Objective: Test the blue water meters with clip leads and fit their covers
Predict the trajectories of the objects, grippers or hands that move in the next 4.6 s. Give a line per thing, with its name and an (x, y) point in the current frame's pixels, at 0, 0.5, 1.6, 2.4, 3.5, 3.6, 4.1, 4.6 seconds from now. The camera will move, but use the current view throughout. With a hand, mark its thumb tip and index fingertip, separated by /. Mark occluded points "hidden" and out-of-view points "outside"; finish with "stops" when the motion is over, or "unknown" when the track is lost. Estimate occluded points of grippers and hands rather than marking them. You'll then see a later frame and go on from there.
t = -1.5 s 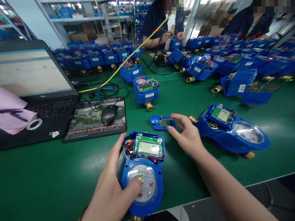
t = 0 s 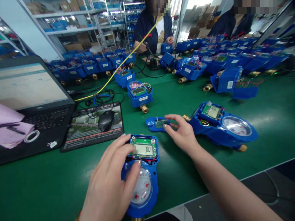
blue water meter: (144, 169) (149, 171) (150, 173) (150, 173) (153, 174) (153, 174) (153, 172) (151, 171)
left hand: (134, 160)/(136, 149) (138, 169)/(149, 164) (141, 171)/(148, 166) (138, 170)/(147, 165) (141, 170)/(156, 165) (141, 170)/(156, 165) (142, 167)/(152, 165) (142, 170)/(149, 165)
right hand: (165, 125)/(165, 119) (165, 125)/(165, 119) (167, 125)/(165, 119) (166, 125)/(165, 120) (167, 125)/(166, 119) (167, 125)/(166, 119) (167, 124)/(166, 119) (164, 132)/(162, 114)

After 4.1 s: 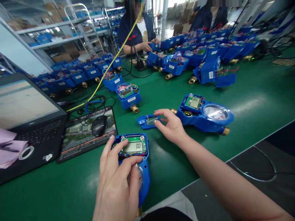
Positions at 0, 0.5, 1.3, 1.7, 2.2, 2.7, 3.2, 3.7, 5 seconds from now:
blue water meter: (142, 167) (139, 166) (128, 173) (128, 174) (129, 171) (129, 171) (128, 167) (129, 161) hidden
blue meter cover with window: (149, 122) (150, 122) (128, 143) (124, 144) (126, 146) (128, 148) (129, 147) (129, 143) (126, 196)
left hand: (131, 164)/(141, 160) (130, 166)/(137, 161) (120, 168)/(104, 147) (118, 166)/(100, 146) (117, 163)/(101, 142) (117, 157)/(105, 138) (120, 155)/(109, 138) (129, 159)/(110, 136) unknown
right hand: (156, 121)/(154, 116) (155, 129)/(152, 112) (136, 158)/(136, 125) (133, 159)/(133, 126) (135, 159)/(132, 127) (138, 165)/(136, 130) (141, 164)/(139, 128) (141, 159)/(143, 129) outside/(146, 137)

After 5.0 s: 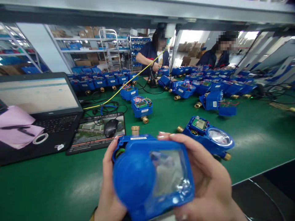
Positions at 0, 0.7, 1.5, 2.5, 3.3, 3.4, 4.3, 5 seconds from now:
blue water meter: hidden (144, 174) (148, 174) (149, 181) (166, 196) (173, 207) (164, 169) (136, 179)
blue meter cover with window: (154, 177) (175, 143) stops
right hand: (173, 202)/(173, 136) (172, 180)/(167, 175) (191, 166)/(188, 173) (168, 195)/(164, 149) outside/(173, 168) (202, 219)/(183, 167) (196, 171)/(168, 133) (215, 213)/(205, 199)

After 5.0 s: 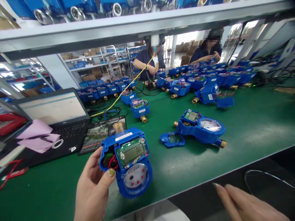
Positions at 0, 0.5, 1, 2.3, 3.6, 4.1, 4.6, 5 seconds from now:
blue water meter: (129, 161) (142, 168) (155, 166) (138, 175) (149, 166) (144, 168) (138, 171) (134, 173)
left hand: (114, 165)/(104, 148) (138, 192)/(120, 165) unknown
right hand: (212, 198)/(204, 187) (192, 138)/(158, 135) (178, 138)/(151, 134) (169, 151)/(164, 144) (152, 137)/(151, 145) (138, 197)/(137, 167) (183, 183)/(185, 167) (177, 150)/(173, 136)

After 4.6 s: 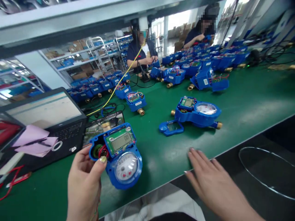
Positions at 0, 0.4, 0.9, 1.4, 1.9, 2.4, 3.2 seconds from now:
blue water meter: (140, 160) (136, 162) (134, 162) (133, 159) (128, 156) (126, 154) (128, 153)
blue meter cover with window: (171, 128) (171, 128) (169, 134) (154, 130) (130, 144) stops
right hand: (183, 165)/(184, 151) (176, 136)/(172, 124) (174, 138)/(169, 124) (156, 137)/(154, 118) (135, 151)/(132, 125) (133, 155)/(131, 127) (134, 154)/(135, 129)

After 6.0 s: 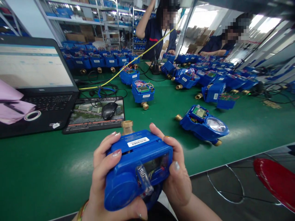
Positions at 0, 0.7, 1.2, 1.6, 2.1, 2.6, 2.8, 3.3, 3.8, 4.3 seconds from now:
blue water meter: (137, 153) (132, 153) (130, 155) (133, 155) (131, 153) (136, 152) (140, 151) (139, 149) (137, 147) (142, 158)
blue meter cover with window: (141, 175) (129, 134) (128, 133) (129, 132) (135, 117) (156, 118) (157, 118) (157, 116) (156, 120) (138, 132)
left hand: (152, 217)/(119, 155) (128, 144)/(117, 121) (126, 138)/(117, 121) (129, 137)/(121, 124) (131, 141)/(118, 122) (130, 150)/(139, 147) (133, 152)/(142, 144) (135, 150)/(142, 143) (135, 152)/(144, 144) (135, 154)/(142, 147)
right hand: (173, 163)/(165, 142) (147, 134)/(144, 117) (144, 142)/(138, 118) (146, 137)/(139, 118) (152, 125)/(144, 112) (169, 118)/(157, 124) (168, 120)/(156, 123) (169, 121)/(155, 123) (170, 127)/(156, 125) (152, 146)/(149, 123)

